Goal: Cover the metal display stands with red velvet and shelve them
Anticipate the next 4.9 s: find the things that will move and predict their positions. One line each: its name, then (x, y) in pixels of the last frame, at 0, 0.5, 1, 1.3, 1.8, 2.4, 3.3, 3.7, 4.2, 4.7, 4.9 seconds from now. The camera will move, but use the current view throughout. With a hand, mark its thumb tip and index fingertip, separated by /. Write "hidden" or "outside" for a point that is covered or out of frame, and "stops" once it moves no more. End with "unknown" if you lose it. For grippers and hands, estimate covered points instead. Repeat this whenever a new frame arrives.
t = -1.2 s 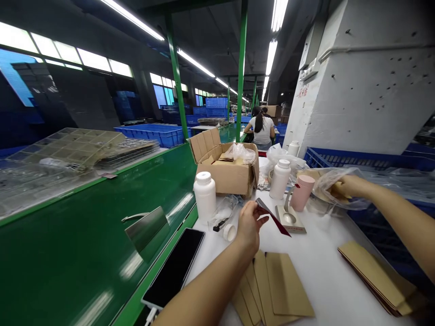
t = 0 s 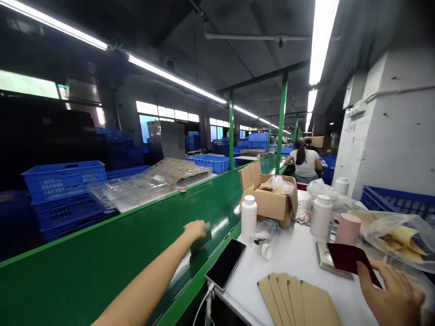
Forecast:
red velvet sheet: (352, 262) (377, 256) (422, 263) outside outside outside stops
metal display stand: (201, 237) (250, 246) outside (379, 324) hidden hidden hidden hidden hidden hidden hidden
left hand: (210, 218)/(207, 220) (255, 239)/(249, 229) outside/(362, 308) (354, 300)/(349, 287) (365, 315)/(359, 325) (360, 304)/(351, 318) (358, 301)/(350, 317) (358, 300)/(349, 315) (359, 297)/(350, 314) (357, 292)/(347, 312) (356, 291)/(348, 311)
right hand: (361, 265)/(365, 264) (391, 261)/(391, 267) outside outside outside outside outside outside outside outside outside

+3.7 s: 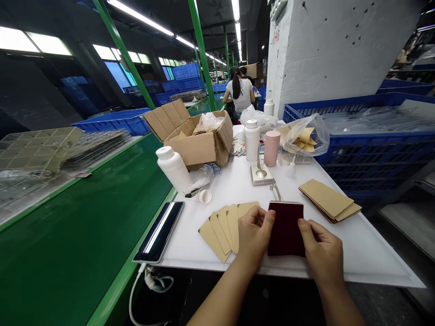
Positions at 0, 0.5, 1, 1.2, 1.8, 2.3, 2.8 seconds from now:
left hand: (273, 211)/(267, 225) (273, 209)/(268, 224) (272, 205)/(266, 224) (272, 204)/(266, 224) (301, 207)/(297, 204) (302, 206)/(297, 206) (281, 219)/(267, 190)
right hand: (298, 221)/(298, 236) (298, 220)/(297, 235) (298, 219)/(294, 229) (298, 218)/(293, 228) (299, 217)/(296, 234) (291, 231)/(303, 256) (296, 210)/(303, 216)

